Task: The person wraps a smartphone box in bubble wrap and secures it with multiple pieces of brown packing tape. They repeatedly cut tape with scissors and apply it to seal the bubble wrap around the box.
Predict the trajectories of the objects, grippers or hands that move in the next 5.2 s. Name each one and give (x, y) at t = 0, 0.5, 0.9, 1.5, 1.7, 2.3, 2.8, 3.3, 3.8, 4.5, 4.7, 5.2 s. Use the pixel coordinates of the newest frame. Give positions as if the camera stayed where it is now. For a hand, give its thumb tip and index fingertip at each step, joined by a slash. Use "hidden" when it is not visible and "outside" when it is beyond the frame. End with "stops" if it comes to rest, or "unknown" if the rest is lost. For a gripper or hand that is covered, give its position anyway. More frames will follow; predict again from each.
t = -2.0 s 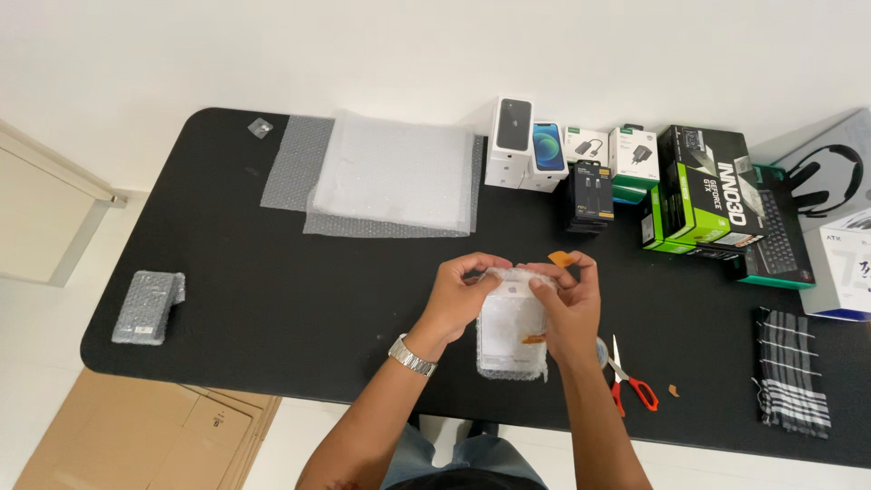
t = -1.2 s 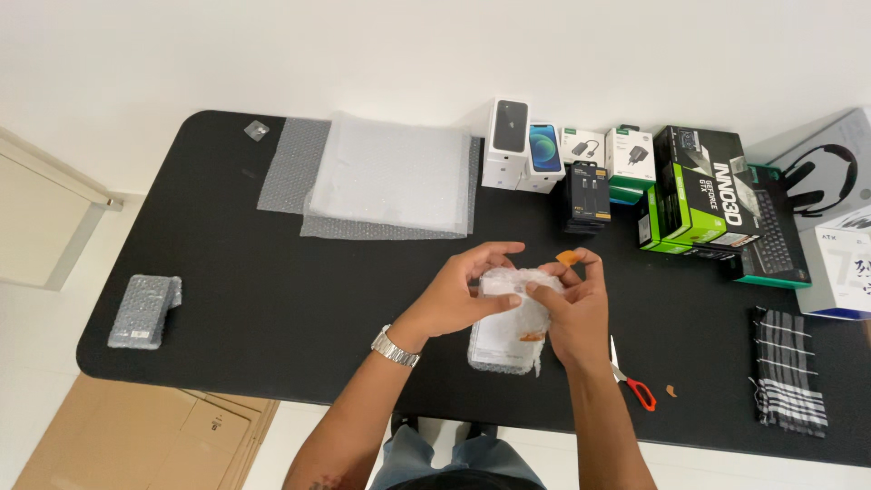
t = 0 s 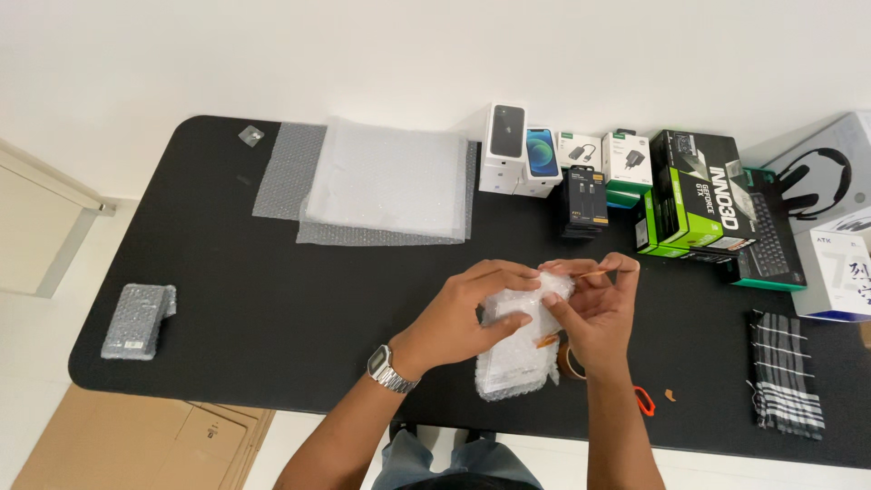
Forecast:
bubble-wrapped white smartphone box: (520, 335) (500, 264) (490, 265) (492, 269) (497, 265) (514, 280) (521, 306) (491, 300) (481, 328) (462, 341) (462, 339) (457, 331)
small piece of brown tape: (591, 274) (545, 278) (530, 272) (526, 275) (523, 271) (515, 260) (511, 259) (465, 251) (446, 359) (458, 380) (455, 378) (450, 376)
left hand: (529, 316)/(537, 288) (510, 289)/(524, 274) (505, 289)/(517, 286) (503, 294)/(527, 278) (501, 284)/(526, 263) (512, 280)/(511, 249) (514, 281)/(508, 244) (460, 253)/(452, 232) (458, 346)/(462, 332) (465, 366)/(447, 349) (457, 362)/(441, 345) (453, 349)/(433, 318)
right hand: (543, 295)/(604, 267) (546, 287)/(549, 282) (535, 277)/(534, 280) (521, 275)/(526, 284) (522, 271)/(528, 275) (514, 270)/(523, 270) (516, 273)/(545, 258) (516, 318)/(513, 290) (503, 307)/(518, 281) (473, 352)/(485, 337) (472, 353)/(484, 337) (497, 349)/(501, 336)

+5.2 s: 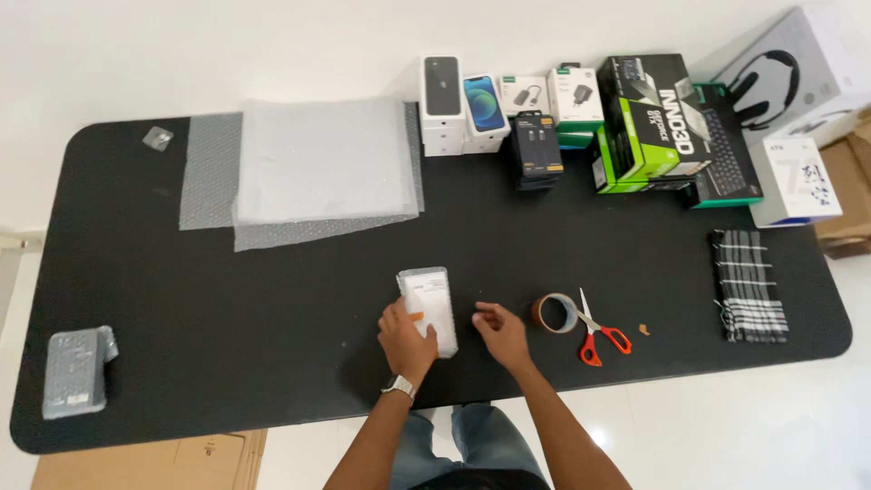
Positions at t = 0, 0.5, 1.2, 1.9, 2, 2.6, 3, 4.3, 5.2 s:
roll of brown packing tape: (554, 313) (572, 310) (614, 319) (664, 355) (685, 373) (717, 422) (692, 432) (645, 387) (632, 350)
left hand: (429, 327)/(403, 301) (559, 330)/(556, 329) (553, 287)/(547, 270) (572, 337)/(571, 326) (584, 361)/(588, 340) (584, 388)/(587, 378) (578, 390)/(584, 389) (558, 363)/(559, 359) (553, 339)/(558, 318)
right hand: (474, 318)/(476, 303) (584, 352)/(586, 343) (584, 328)/(583, 318) (620, 338)/(637, 306) (616, 362)/(644, 320) (637, 385)/(671, 335) (626, 382)/(697, 372) (627, 329)/(636, 324) (604, 329)/(617, 316)

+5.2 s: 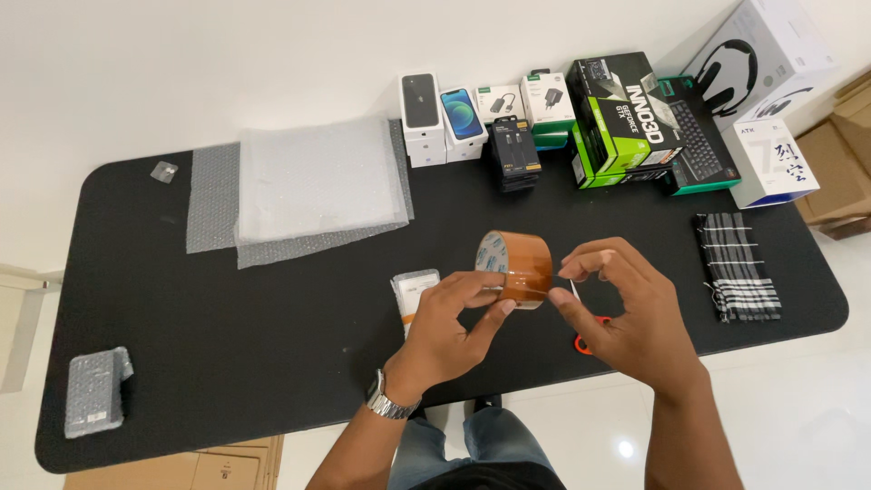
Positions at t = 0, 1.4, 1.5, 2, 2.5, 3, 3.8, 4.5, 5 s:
roll of brown packing tape: (514, 269) (521, 286) (522, 287) (519, 287) (521, 286) (518, 283) (514, 270) (523, 280) (517, 289)
left hand: (505, 305)/(511, 287) (524, 286)/(515, 275) (527, 286)/(517, 276) (521, 293)/(515, 279) (521, 295)/(517, 280) (519, 290)/(514, 277) (525, 281)/(521, 270) (533, 289)/(516, 263) (526, 296)/(508, 274)
right hand: (552, 293)/(562, 279) (547, 277)/(547, 275) (547, 276)/(545, 277) (575, 284)/(562, 232) (556, 277)/(552, 276) (553, 269)/(547, 270) (541, 266)/(537, 255) (546, 263)/(544, 265) (533, 271)/(534, 276)

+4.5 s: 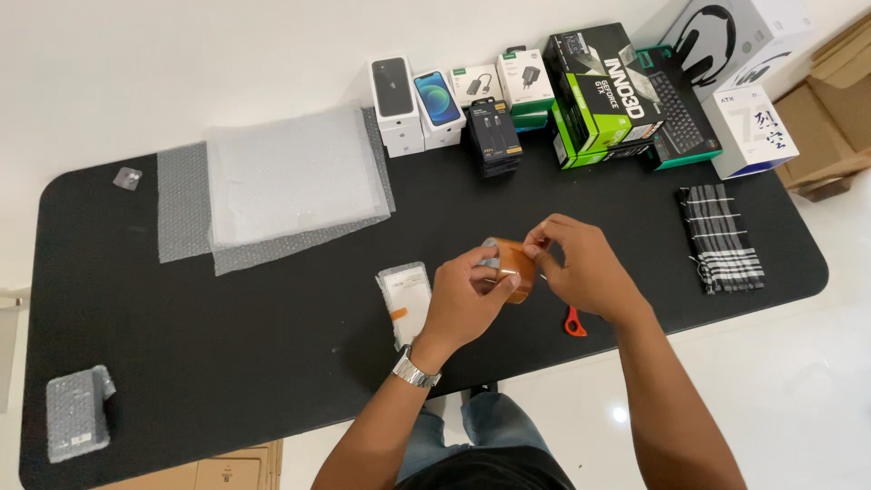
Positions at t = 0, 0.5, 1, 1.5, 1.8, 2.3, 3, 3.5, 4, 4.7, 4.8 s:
roll of brown packing tape: (508, 269) (502, 278) (501, 275) (501, 278) (501, 275) (506, 283) (507, 285) (506, 294) stops
left hand: (518, 278)/(499, 252) (511, 286)/(492, 264) (511, 281)/(491, 258) (513, 284)/(493, 263) (507, 281)/(479, 260) (516, 310)/(500, 229) (517, 305)/(494, 241) (520, 312)/(514, 256) (513, 304)/(480, 233) (518, 302)/(513, 245) (522, 303)/(521, 254)
right hand: (530, 250)/(528, 253) (517, 258)/(518, 263) (516, 251)/(518, 259) stops

